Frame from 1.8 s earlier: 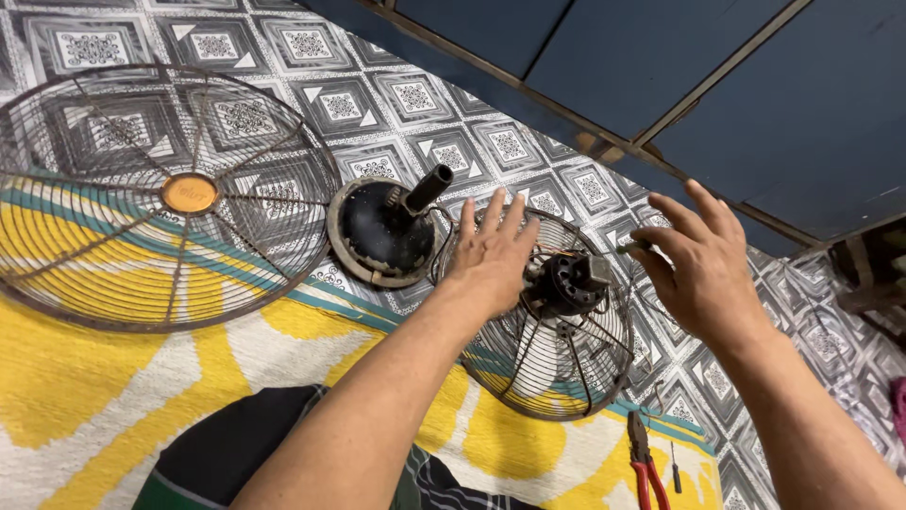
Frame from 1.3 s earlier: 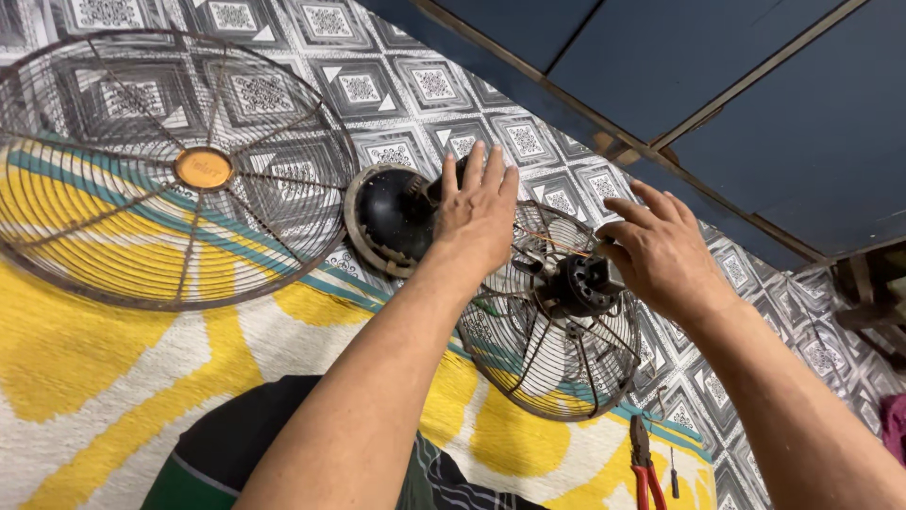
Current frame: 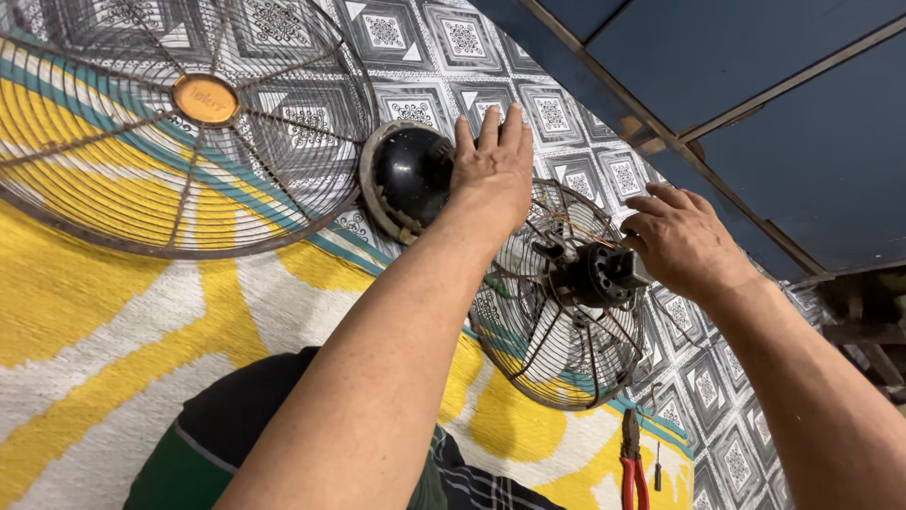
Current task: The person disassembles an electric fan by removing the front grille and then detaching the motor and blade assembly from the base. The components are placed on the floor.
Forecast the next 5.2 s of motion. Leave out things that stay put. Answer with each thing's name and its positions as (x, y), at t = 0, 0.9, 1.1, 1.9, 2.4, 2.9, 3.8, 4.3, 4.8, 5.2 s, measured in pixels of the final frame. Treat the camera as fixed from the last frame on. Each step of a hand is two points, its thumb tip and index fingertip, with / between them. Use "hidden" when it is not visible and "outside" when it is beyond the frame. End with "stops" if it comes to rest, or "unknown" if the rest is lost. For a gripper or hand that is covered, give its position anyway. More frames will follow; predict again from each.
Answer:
small green-handled screwdriver: hidden hidden hidden hidden (576, 232) (595, 234) (586, 248) (592, 240) (591, 238) (588, 231)
right hand: (622, 239)/(624, 228) (593, 260)/(580, 245) (593, 263)/(575, 256) (581, 266)/(585, 251) (579, 241)/(582, 226) (596, 238)/(604, 219) (582, 265)/(587, 248) (591, 249)/(598, 233) (592, 249)/(598, 235) (589, 239)/(590, 226)

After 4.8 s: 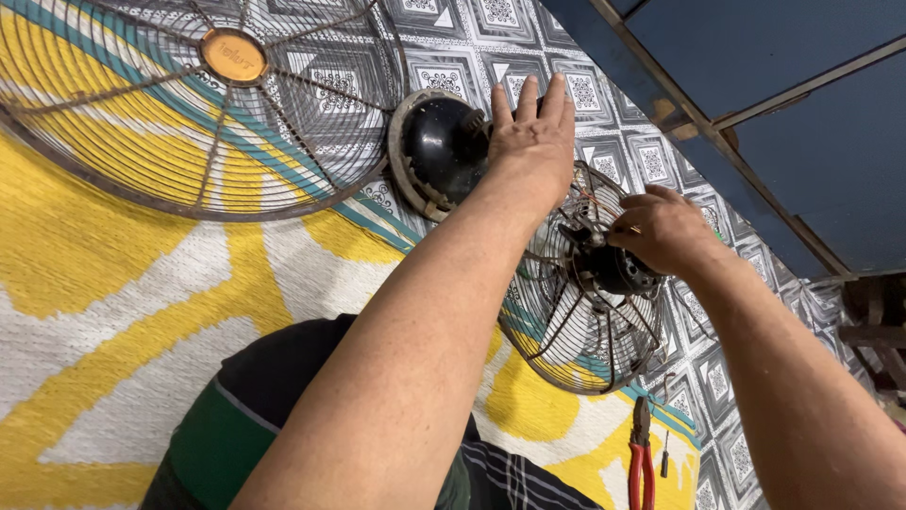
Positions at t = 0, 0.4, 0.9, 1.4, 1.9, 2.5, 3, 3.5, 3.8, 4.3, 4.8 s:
small green-handled screwdriver: (609, 231) (605, 224) (609, 226) (621, 216) (659, 200) (706, 233) (706, 261) (698, 272) (710, 290) (688, 297) (680, 292)
left hand: (508, 159)/(568, 94) (516, 156)/(569, 94) (514, 161)/(568, 96) (520, 157)/(568, 95) (525, 157)/(569, 95) (512, 164)/(558, 96) (536, 198)/(561, 99) (520, 189)/(543, 88) (516, 182)/(537, 78) stops
right hand: (609, 242)/(615, 228) (606, 231)/(607, 219) (611, 234)/(616, 223) (613, 229)/(622, 215) (654, 182)/(657, 174) (737, 217)/(733, 215) (731, 260)/(729, 251) (718, 283)/(716, 275) (730, 303)/(723, 295) (709, 308)/(696, 300) (701, 303)/(685, 295)

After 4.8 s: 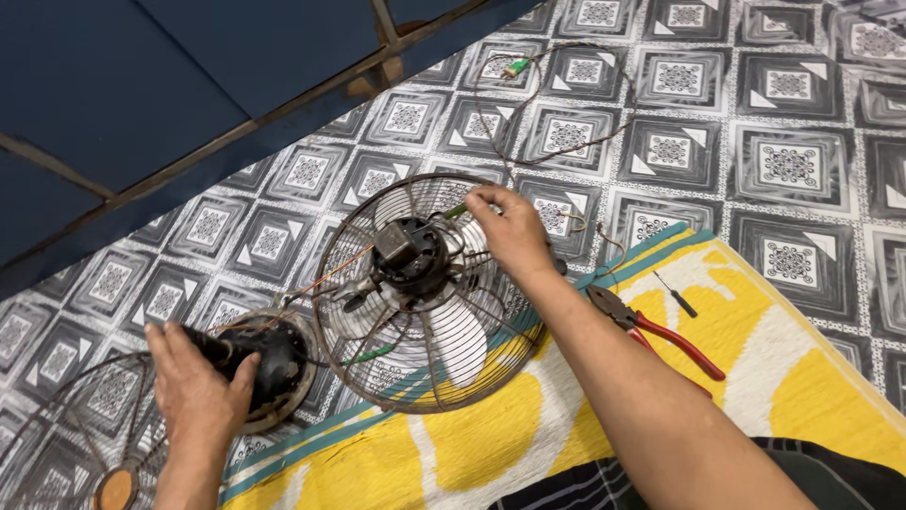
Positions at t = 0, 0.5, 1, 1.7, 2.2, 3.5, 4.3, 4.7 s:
small green-handled screwdriver: (452, 213) (447, 220) (464, 219) (460, 218) (466, 198) (411, 228) (399, 260) (396, 270)
left hand: (257, 359)/(159, 322) (248, 368)/(151, 333) (252, 360)/(151, 328) (261, 348)/(162, 315) (257, 348)/(161, 312) (269, 337)/(183, 299) (270, 334)/(189, 301) (273, 337)/(193, 301)
right hand: (469, 200)/(468, 199) (460, 210)/(460, 209) (476, 205)/(478, 204) (471, 202)/(473, 197) (481, 185)/(481, 182) (423, 230)/(426, 215) (413, 275)/(408, 261) (411, 285)/(399, 270)

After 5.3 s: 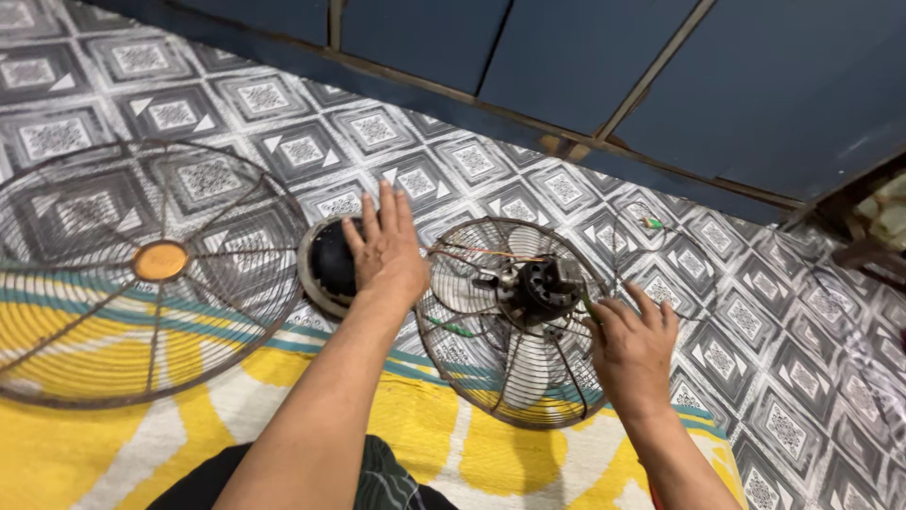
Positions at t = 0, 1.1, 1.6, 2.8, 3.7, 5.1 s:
small green-handled screwdriver: (589, 306) (565, 236) (558, 246) (563, 242) (544, 242) (534, 239)
left hand: (415, 263)/(396, 186) (408, 244)/(403, 179) (406, 233)/(393, 171) (445, 205)/(391, 167) (430, 233)/(405, 164) (408, 229)/(406, 158)
right hand: (590, 317)/(593, 303) (575, 237)/(578, 224) (567, 240)/(571, 227) (569, 245)/(569, 228) (553, 242)/(555, 226) (533, 237)/(543, 227)

